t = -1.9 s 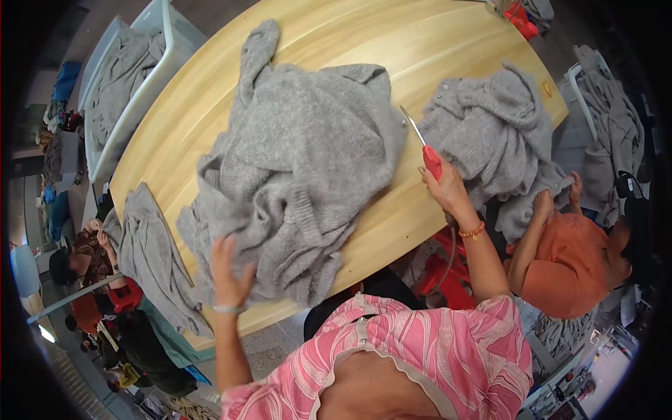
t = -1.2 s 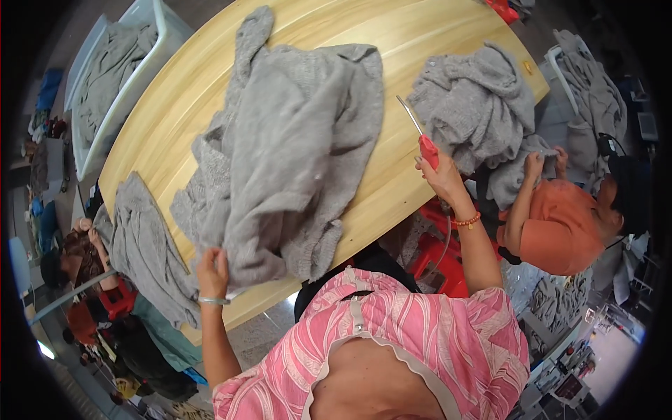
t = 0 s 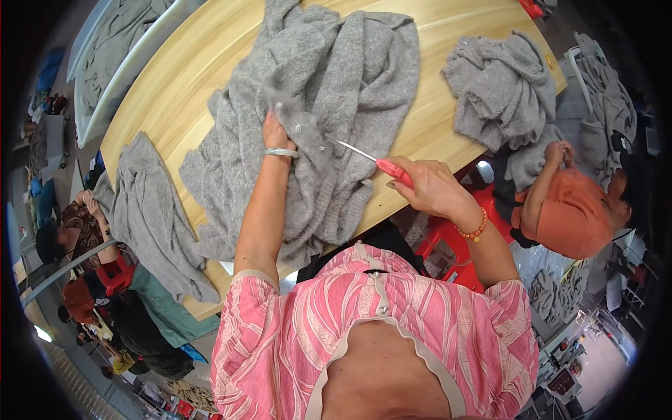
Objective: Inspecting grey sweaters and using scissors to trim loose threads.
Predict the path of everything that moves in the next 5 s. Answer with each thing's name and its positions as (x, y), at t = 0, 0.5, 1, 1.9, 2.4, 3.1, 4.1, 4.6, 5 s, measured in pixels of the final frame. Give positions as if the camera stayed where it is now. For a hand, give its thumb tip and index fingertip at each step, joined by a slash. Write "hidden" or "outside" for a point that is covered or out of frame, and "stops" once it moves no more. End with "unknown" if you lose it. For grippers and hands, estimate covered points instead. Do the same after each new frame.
red-handled trimming tool: (382, 164) (400, 178) (391, 207) (375, 155) (278, 103) (387, 167) (375, 184) (385, 200) (379, 161)
grey knit sweater: (292, 136) (296, 124) (294, 129) (288, 170) (275, 180) (302, 148) (291, 161) (297, 171) (285, 182)
left hand: (279, 105)/(281, 97) (354, 164)/(341, 131) (314, 127)/(324, 121) (296, 224)/(289, 217) (273, 240)/(263, 235) (320, 163)/(301, 158) (304, 186)/(299, 180) (320, 240)/(300, 238) (275, 211)/(271, 201)
right hand: (394, 187)/(388, 165) (408, 197)/(408, 177) (396, 231)/(400, 213) (374, 180)/(376, 153) (301, 116)/(294, 97) (402, 183)/(401, 164) (391, 199)/(393, 183) (405, 209)/(394, 192) (397, 179)/(382, 157)

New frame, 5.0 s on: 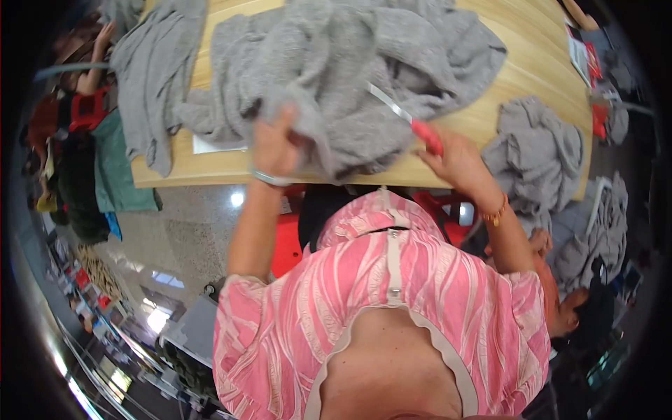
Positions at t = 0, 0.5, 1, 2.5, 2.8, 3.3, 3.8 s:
red-handled trimming tool: (416, 125) (446, 139) (439, 145) (399, 73) (385, 77) (351, 62) (390, 76)
grey knit sweater: (320, 84) (338, 67) (330, 71) (81, 139) (128, 72) (88, 95) (153, 52)
left hand: (291, 104)/(292, 95) (296, 109)/(312, 80) (359, 131)/(376, 92) unknown
right hand: (421, 151)/(420, 124) (440, 159)/(450, 141) (436, 166)/(445, 151) (391, 90)/(398, 75) (376, 91)/(385, 80) (345, 77)/(353, 65) (384, 92)/(395, 83)

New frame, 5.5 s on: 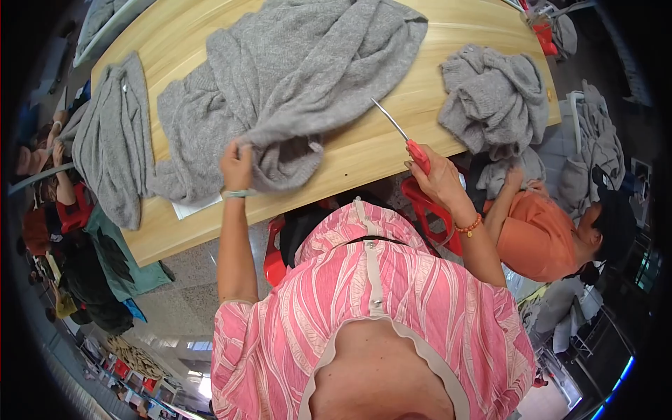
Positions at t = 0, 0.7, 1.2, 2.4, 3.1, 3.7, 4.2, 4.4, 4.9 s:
red-handled trimming tool: (411, 145) (417, 145) (431, 145) (364, 117) (355, 135) (352, 102) (390, 126) (393, 124) (257, 35)
grey knit sweater: (315, 79) (319, 61) (288, 69) (299, 76) (295, 81) (292, 76) (261, 87) (275, 87) (266, 95)
left hand: (252, 151)/(248, 140) (350, 100)/(346, 80) outside/(208, 2) (315, 82)/(311, 51) (313, 120)/(315, 84) (311, 89)/(301, 69) (157, 79)/(159, 67) (229, 94)/(224, 90) (331, 146)/(329, 133)
right hand: (412, 163)/(415, 147) (417, 160)/(423, 149) (430, 164)/(434, 148) (370, 134)/(376, 124) (364, 153)/(373, 144) (364, 126)/(373, 117) (395, 145)/(404, 137) (395, 142)/(404, 134) (291, 53)/(298, 44)

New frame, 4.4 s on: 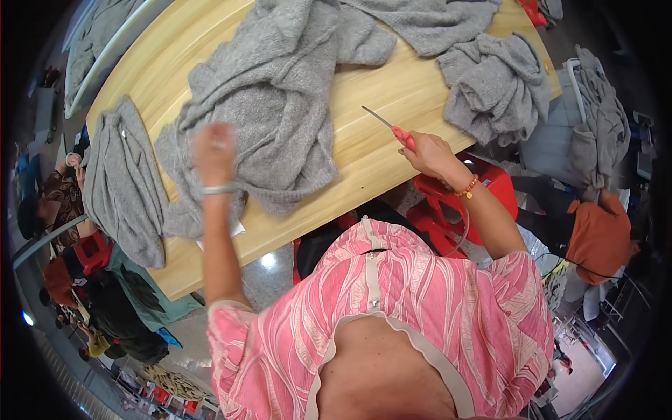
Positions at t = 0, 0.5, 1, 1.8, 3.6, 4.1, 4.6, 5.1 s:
red-handled trimming tool: (397, 131) (241, 68) (396, 114) (397, 148) (337, 147) (329, 148) (300, 133) (282, 102)
grey knit sweater: (271, 110) (261, 121) (262, 108) (258, 116) (116, 169) (117, 192) (118, 207) (119, 217)
grey knit sweater: (184, 178) (184, 178) (184, 178) (184, 178) (184, 178) (184, 178) (184, 178) (154, 147)
left hand: (226, 132)/(221, 129) (339, 163)/(334, 149) (333, 114)/(317, 101) (314, 172)/(299, 151) unknown
right hand: (402, 150)/(409, 139) (280, 81)/(285, 69) (404, 133)/(412, 124) (409, 163)/(411, 152) (355, 165)/(354, 149) (343, 165)/(341, 150) (306, 150)/(306, 134) (293, 116)/(287, 98)

